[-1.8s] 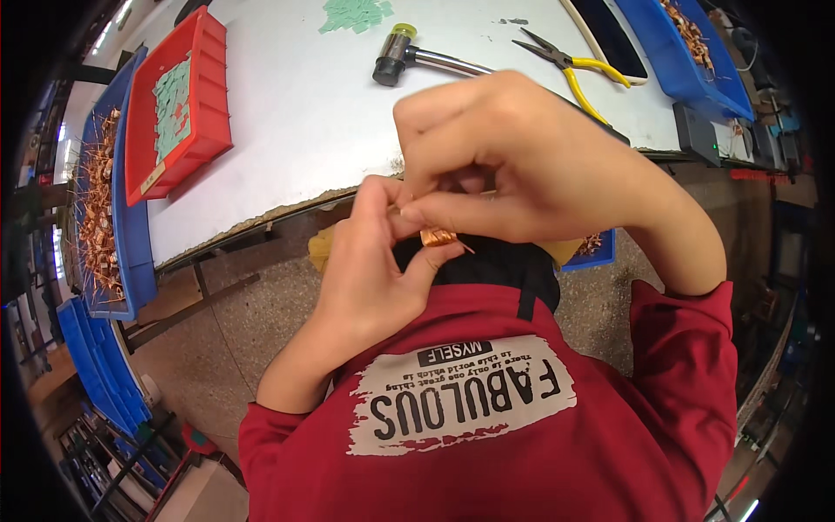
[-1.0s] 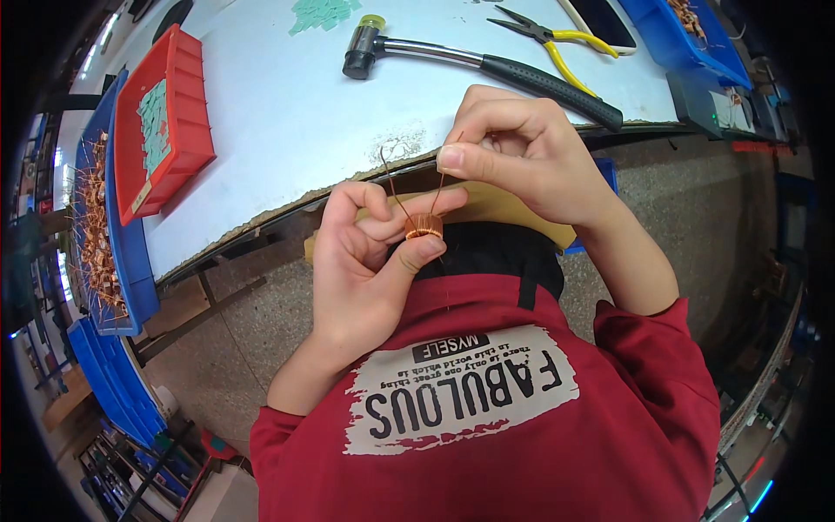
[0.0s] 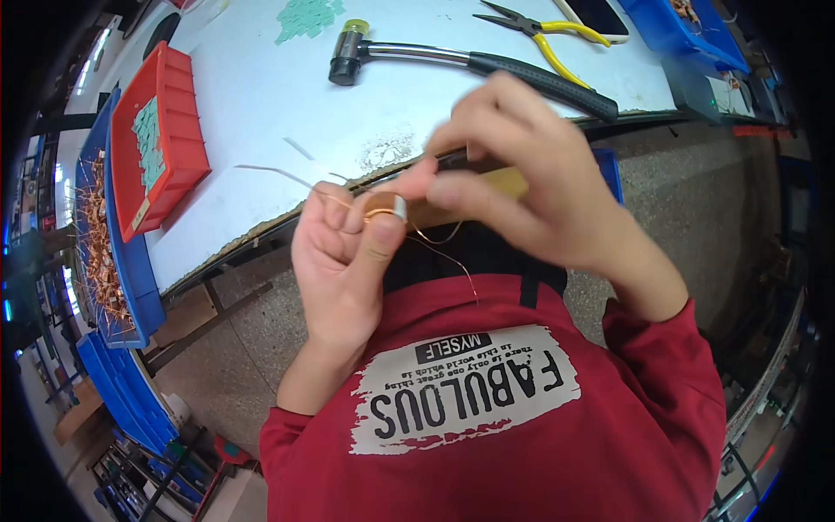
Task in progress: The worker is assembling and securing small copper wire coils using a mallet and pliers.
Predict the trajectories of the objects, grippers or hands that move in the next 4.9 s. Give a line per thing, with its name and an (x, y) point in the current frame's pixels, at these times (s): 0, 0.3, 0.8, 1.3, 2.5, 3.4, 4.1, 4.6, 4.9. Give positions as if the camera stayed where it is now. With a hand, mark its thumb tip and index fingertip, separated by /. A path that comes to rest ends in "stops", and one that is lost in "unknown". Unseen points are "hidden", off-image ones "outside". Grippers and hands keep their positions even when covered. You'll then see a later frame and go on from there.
copper wire ring coil: (385, 209) (368, 207) (365, 218) (377, 201) (347, 221) (328, 232) (378, 228) (377, 227) (375, 220)
small green spacer plate: hidden hidden hidden hidden hidden hidden (370, 251) (372, 243) (369, 234)
left hand: (403, 221)/(360, 212) (364, 210)/(349, 222) (341, 221)/(375, 213) (387, 207)/(366, 144) (342, 225)/(382, 214) (310, 253)/(352, 202) (363, 262)/(392, 210) (360, 257)/(382, 201) (362, 255)/(382, 201)
right hand: (450, 195)/(451, 180) (438, 248)/(429, 233) (464, 223)/(449, 229) (463, 216)/(453, 202) outside outside (381, 281)/(365, 265) (385, 264)/(363, 256) (383, 259)/(359, 242)

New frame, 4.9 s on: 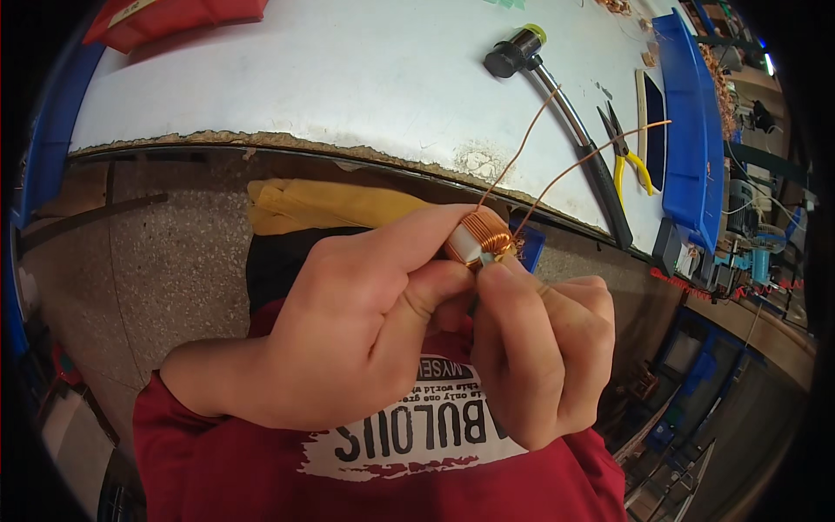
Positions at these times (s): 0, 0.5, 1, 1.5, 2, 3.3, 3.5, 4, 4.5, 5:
copper wire ring coil: (480, 240) (471, 193) (417, 164) (433, 154) (436, 155) (458, 217) (453, 210) (483, 223) (485, 213) (521, 196)
black and yellow mallet: (578, 136) (578, 136) (633, 109) (582, 193) (686, 223) (574, 122) (571, 119) (566, 138) stops
small green spacer plate: (488, 258) (480, 206) (421, 162) (440, 152) (443, 154) (452, 201) (453, 210) hidden hidden hidden
left hand: (441, 269)/(495, 224) (456, 215)/(489, 199) (402, 183)/(422, 176) (421, 190)/(436, 171) (425, 170)/(439, 179) (425, 242)/(419, 240) (418, 249)/(411, 255) (458, 248)/(413, 235) (469, 253)/(445, 237) (474, 233)/(453, 211)
right hand: (473, 288)/(487, 266) (500, 233)/(517, 186) (617, 166)/(615, 154) (573, 247)/(573, 257) (605, 255)/(599, 262) (584, 151)/(598, 164) (577, 147)/(595, 153) (502, 257)/(548, 155) (502, 238)/(526, 159) (535, 220)/(555, 161)

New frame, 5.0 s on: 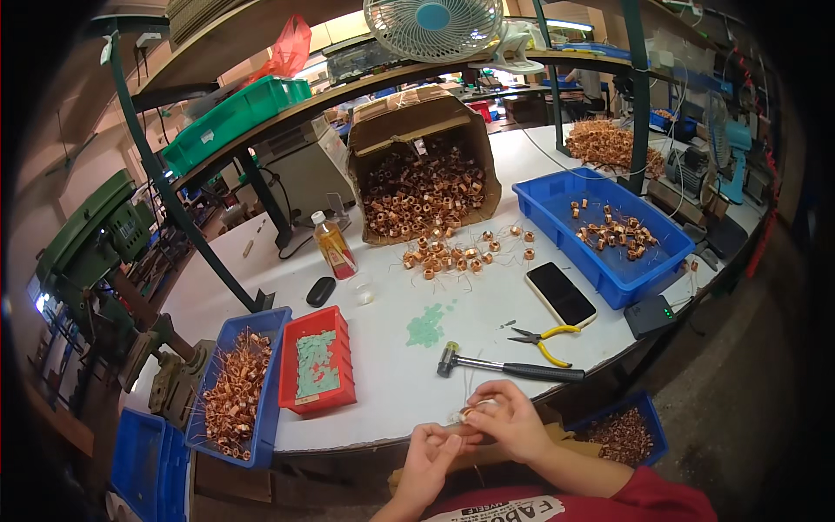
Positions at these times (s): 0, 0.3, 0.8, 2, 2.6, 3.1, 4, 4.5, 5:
copper wire ring coil: (465, 415) (503, 400) (555, 364) hidden hidden hidden hidden hidden hidden
copper wire ring coil: hidden hidden hidden hidden hidden (467, 347) (463, 447) (461, 452) (435, 440)
left hand: (457, 438)/(448, 435) (435, 438)/(426, 433) (450, 443)/(443, 436) (471, 457)/(471, 451) (469, 461)/(471, 458) (440, 433)/(428, 413) (469, 460)/(479, 438) (451, 462)/(467, 438) (425, 448)/(442, 425)
right hand: (471, 419)/(476, 392) (506, 395)/(506, 376) (552, 368)/(560, 346) (511, 249)/(514, 248) (483, 245)/(481, 240) (471, 349)/(462, 335) (454, 405)/(457, 417) (438, 402)/(444, 417) (473, 432)/(471, 426)

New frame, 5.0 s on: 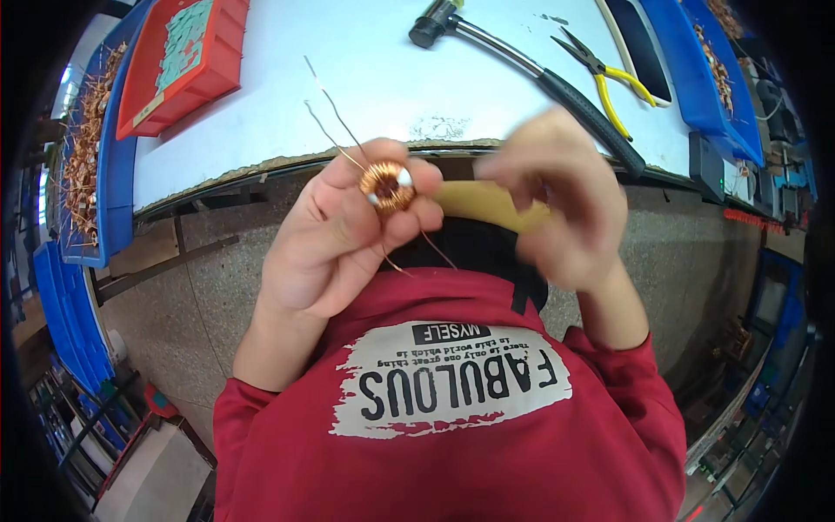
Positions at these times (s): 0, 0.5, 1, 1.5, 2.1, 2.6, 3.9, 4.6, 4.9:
copper wire ring coil: (388, 185) (373, 170) (390, 194) (389, 179) (398, 210) (359, 166) (342, 134) (418, 172) (411, 189)
left hand: (361, 209)/(408, 149) (349, 197)/(388, 132) (364, 207)/(397, 152) (409, 187)/(394, 151) (413, 222)/(358, 202) (377, 175)/(329, 181) (349, 132)/(335, 114) (424, 193)/(427, 174) (402, 204)/(411, 189)
right hand: (490, 198)/(482, 176) (447, 249)/(448, 225) (454, 253)/(453, 257) (486, 120)/(449, 135) (448, 103)/(436, 174) (421, 91)/(398, 106) (439, 187)/(429, 177) (437, 120)/(429, 148) outside/(528, 14)

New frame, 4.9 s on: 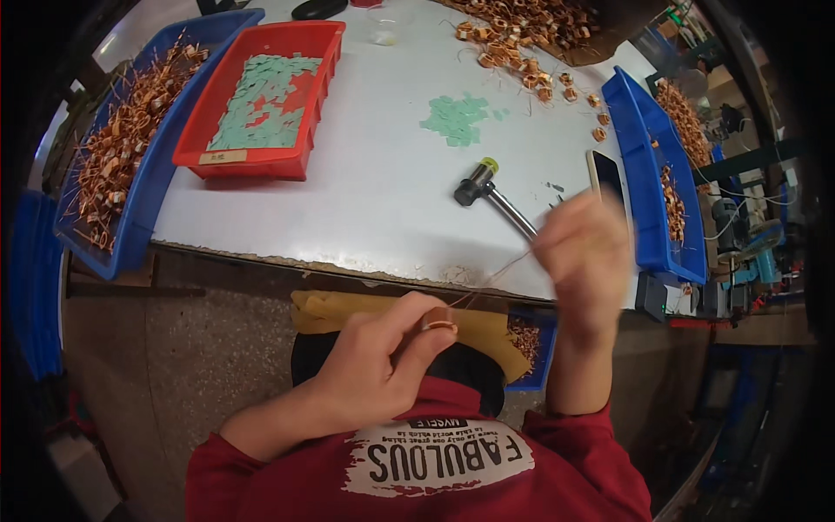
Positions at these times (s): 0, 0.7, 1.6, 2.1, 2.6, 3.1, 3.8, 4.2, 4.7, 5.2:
copper wire ring coil: (438, 322) (397, 309) (409, 317) (443, 325) (445, 327) (443, 329) (428, 299) (403, 288) (412, 299) (399, 285)
black and yellow mallet: (526, 228) (526, 228) (526, 228) (526, 228) (526, 228) (526, 228) (526, 228) (531, 237) (628, 246) (534, 289)
small green spacer plate: hidden hidden hidden (457, 345) (450, 336) (444, 337) (430, 299) (421, 295) (410, 289) (400, 284)
left hand: (432, 332)/(437, 322) (394, 329)/(420, 317) (402, 328)/(434, 310) (433, 346)/(455, 316) (430, 352)/(457, 316) (429, 353)/(450, 321) (426, 310)/(444, 293) (401, 290)/(421, 295) (400, 298)/(421, 304) (385, 298)/(400, 295)
right hand: (583, 205)/(555, 227) (510, 120)/(510, 112) (550, 141)/(552, 134) (456, 363)/(455, 356) (452, 362)/(452, 342) (449, 359)/(450, 340) (501, 308)/(519, 266) (552, 260)/(563, 244) (610, 289)/(598, 281) (538, 341)/(537, 342)

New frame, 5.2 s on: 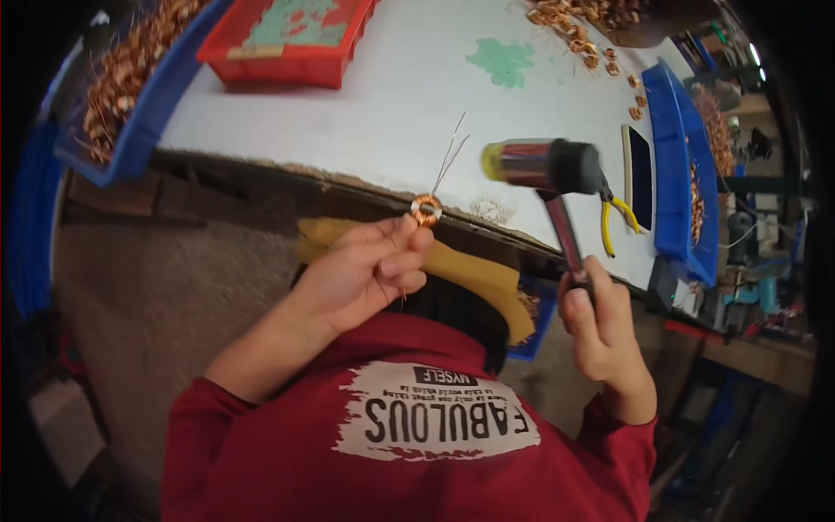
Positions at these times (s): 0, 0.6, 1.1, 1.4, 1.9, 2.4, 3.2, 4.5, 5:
copper wire ring coil: (425, 210) (444, 195) (447, 193) (439, 193) (448, 195) (444, 199) (436, 207) (512, 250) (563, 251)
black and yellow mallet: (566, 238) (550, 227) (550, 227) (541, 223) (572, 181) (553, 225) (560, 156) (588, 164) (588, 164)
small green spacer plate: (427, 209) hidden hidden hidden (450, 195) hidden hidden hidden hidden
left hand: (409, 222)/(425, 222) (436, 203)/(451, 216) stops
right hand: (565, 293)/(562, 295) (561, 263)/(563, 265) (580, 264)/(587, 261) (566, 248)/(580, 245) (582, 217)/(591, 225) (566, 247)/(573, 247) (567, 187)/(579, 191) (513, 265)/(527, 223) (572, 261)/(573, 204)

